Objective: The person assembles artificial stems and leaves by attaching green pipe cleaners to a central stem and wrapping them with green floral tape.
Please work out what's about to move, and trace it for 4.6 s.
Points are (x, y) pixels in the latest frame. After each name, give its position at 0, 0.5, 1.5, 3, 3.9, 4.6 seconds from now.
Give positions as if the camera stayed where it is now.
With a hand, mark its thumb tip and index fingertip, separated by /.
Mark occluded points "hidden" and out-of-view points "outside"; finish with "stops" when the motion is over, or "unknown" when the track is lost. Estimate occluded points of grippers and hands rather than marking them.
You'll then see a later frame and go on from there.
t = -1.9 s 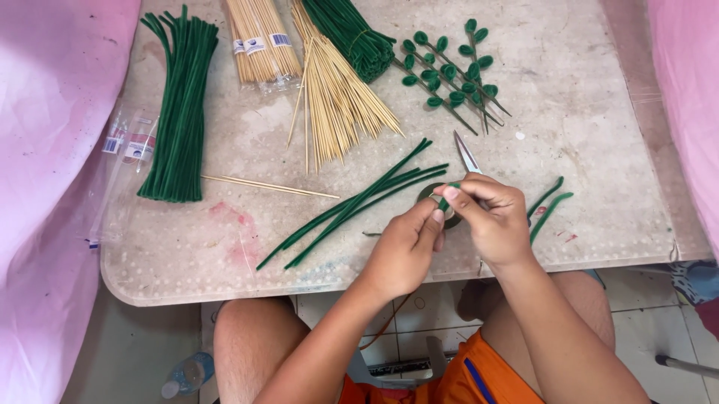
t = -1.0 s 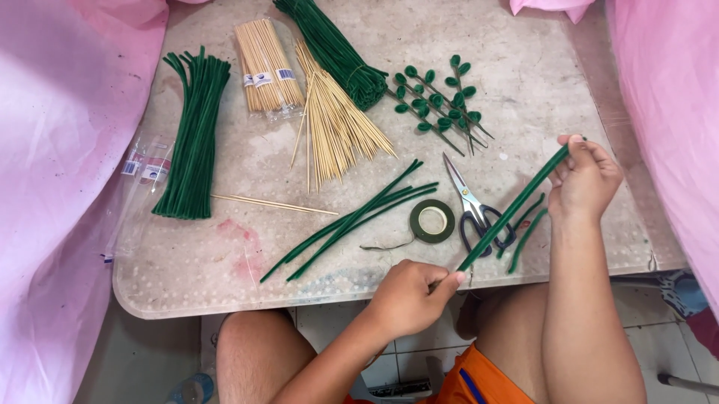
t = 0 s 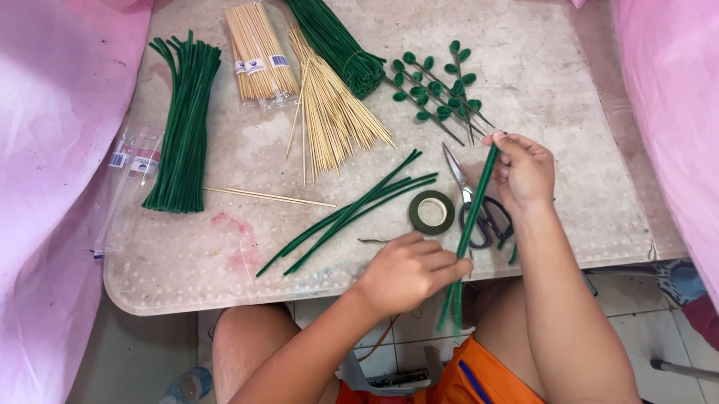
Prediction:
small bunch of green pipe cleaners: (467, 233) (483, 227) (417, 240) (406, 266) (404, 266) (413, 249)
left hand: (460, 268)/(473, 262) (466, 294)/(473, 292) (430, 256)/(430, 248) (426, 248)/(424, 245) (418, 242)/(411, 260) (423, 242)/(405, 231)
right hand: (497, 133)/(488, 137) (511, 128)/(502, 132) (423, 213)/(432, 236) (416, 228)/(410, 222) (413, 233)/(410, 228) (431, 217)/(432, 212)

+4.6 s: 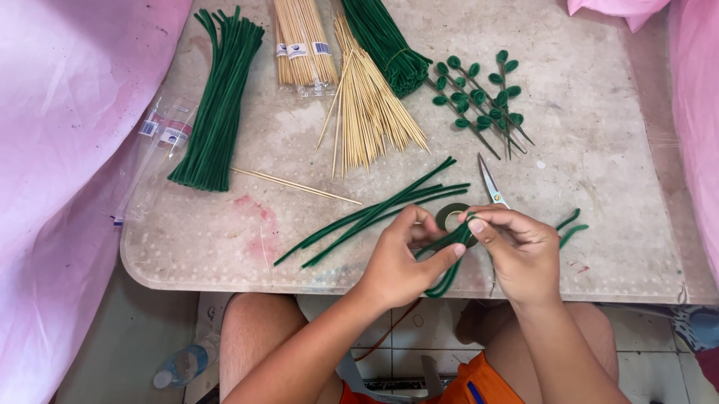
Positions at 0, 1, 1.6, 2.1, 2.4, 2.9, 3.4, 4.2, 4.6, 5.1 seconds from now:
small bunch of green pipe cleaners: (445, 254) (435, 282) (436, 281) (436, 282) (432, 282) stops
left hand: (457, 247)/(439, 234) (460, 248)/(462, 274) (460, 249)/(464, 276) (461, 251)/(469, 281) (459, 250)/(471, 278) (459, 250)/(459, 280) (462, 256)/(456, 287) (460, 249)/(447, 279) stops
right hand: (467, 223)/(468, 219) (472, 239)/(460, 229) (475, 241)/(464, 230) (479, 241)/(470, 230) (473, 243)/(466, 234) (471, 248)/(462, 224) (467, 261)/(463, 252) (474, 256)/(474, 245) (484, 253)/(481, 256) (486, 256)/(483, 257)

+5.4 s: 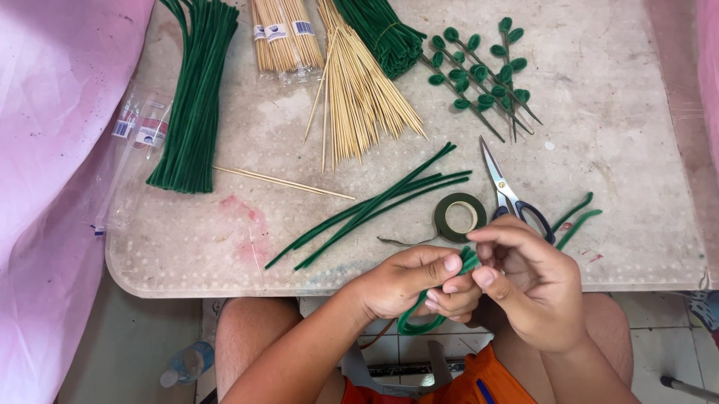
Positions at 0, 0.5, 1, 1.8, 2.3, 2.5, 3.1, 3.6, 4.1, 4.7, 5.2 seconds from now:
small bunch of green pipe cleaners: (427, 296) (471, 259) (466, 242) (477, 225) (510, 230) (444, 264) (395, 189) (417, 199) (404, 185) (418, 193) (421, 195)
scissors with dark blue handles: (504, 192) (504, 192) (504, 192) (504, 192) (504, 192) (504, 192) (510, 200) (514, 193) (473, 253) (469, 248) (468, 248)
left hand: (459, 261)/(444, 292) (468, 266)/(459, 296) (464, 240)/(461, 276) (453, 248)/(446, 251) (440, 234)/(439, 224) (478, 269)/(487, 211) (422, 203)/(404, 239) (447, 225)/(413, 240) (434, 203)/(407, 230) (440, 212)/(414, 233) (442, 218)/(415, 238)
right hand: (477, 269)/(473, 241) (472, 265)/(467, 248) (461, 246)/(446, 234) (505, 192)/(503, 202) (555, 184)/(558, 187) (486, 210)/(478, 213) (502, 225)/(517, 223) (520, 226)/(529, 223) (500, 320)/(451, 287) (491, 302)/(449, 288) (492, 305)/(453, 288)

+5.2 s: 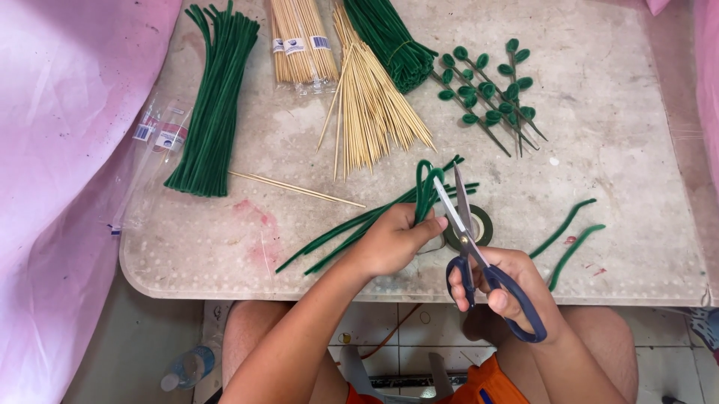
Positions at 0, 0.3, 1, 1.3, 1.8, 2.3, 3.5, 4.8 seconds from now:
small bunch of green pipe cleaners: (425, 196) (426, 202) (438, 209) (460, 219) (454, 221) (440, 215) (597, 242) (597, 242)
scissors with dark blue handles: (469, 242) (468, 241) (476, 238) (484, 230) (480, 237) (548, 229) (677, 204) (589, 197)
loose long green pipe cleaners: (363, 222) (363, 222) (363, 222) (363, 222) (363, 222) (363, 222) (413, 239) (367, 225)
left hand: (444, 219)/(418, 237) (445, 224)/(421, 241) (445, 224)/(422, 245) (459, 233)/(440, 254) (445, 234)/(423, 253) (422, 229)/(401, 246) (468, 224)/(468, 199) (364, 234)/(352, 219)
right hand: (491, 296)/(453, 284) (494, 292)/(456, 285) (502, 286)/(459, 282) (515, 290)/(461, 269) (486, 305)/(454, 267) (499, 284)/(501, 274) (598, 206)/(604, 220) (546, 203)/(554, 215)

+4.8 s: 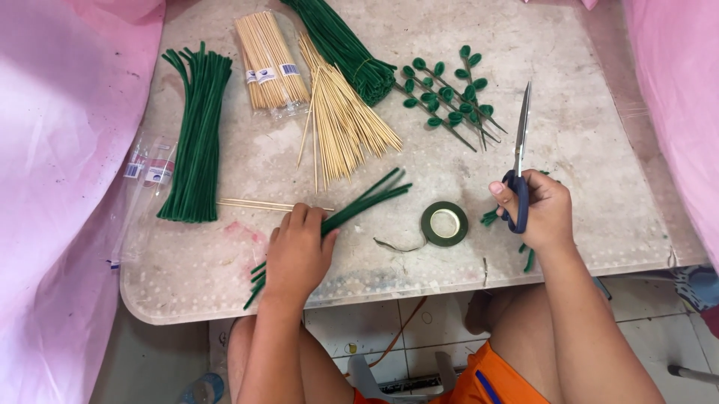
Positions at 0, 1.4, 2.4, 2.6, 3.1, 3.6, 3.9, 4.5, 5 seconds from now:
scissors with dark blue handles: (518, 172) (388, 236) (354, 209) (347, 211) (313, 237) stops
loose long green pipe cleaners: (331, 224) (207, 225) stops
short green pipe cleaner piece: hidden hidden hidden hidden (419, 207) (391, 244) (394, 250) (419, 223) (434, 230)
left hand: (334, 235)/(322, 222) (375, 217)/(383, 203) (359, 219)/(360, 218) (364, 203)/(364, 203) (426, 222)/(424, 206) (392, 220)/(390, 214) (401, 238)/(401, 229) (414, 229)/(413, 223) (416, 233)/(413, 234)
right hand: (494, 184)/(504, 195) (390, 270)/(393, 258) (497, 210)/(492, 205) (491, 217)/(487, 211) (424, 211)/(425, 209) (402, 221)/(396, 204) (405, 222)/(400, 219) (425, 227)/(426, 223) (428, 232)/(419, 232)

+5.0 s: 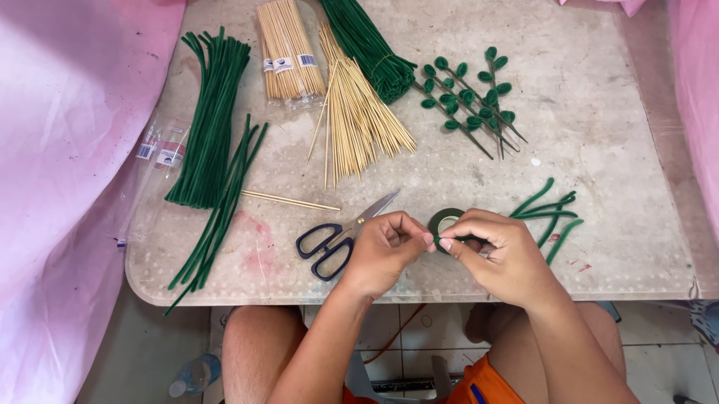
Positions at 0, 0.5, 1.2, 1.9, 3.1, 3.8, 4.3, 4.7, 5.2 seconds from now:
short green pipe cleaner piece: (452, 238) (445, 240) (443, 247) (460, 231) (466, 245) (458, 247) (477, 223) (457, 233) (463, 240)
left hand: (432, 239)/(429, 239) (416, 241)/(422, 239) (417, 245)/(422, 242) (417, 244)/(421, 244) (432, 257)/(428, 268) (417, 254)/(422, 268) (423, 237)/(422, 217) (438, 224)/(442, 217) (444, 240)/(440, 246)
right hand: (445, 239)/(436, 238) (437, 239)/(427, 238) (426, 251)/(421, 257) (429, 242)/(428, 238) (437, 251)/(434, 248) (436, 252)/(428, 257) (452, 226)/(449, 226) (441, 235)/(440, 230) (454, 246)/(452, 243)

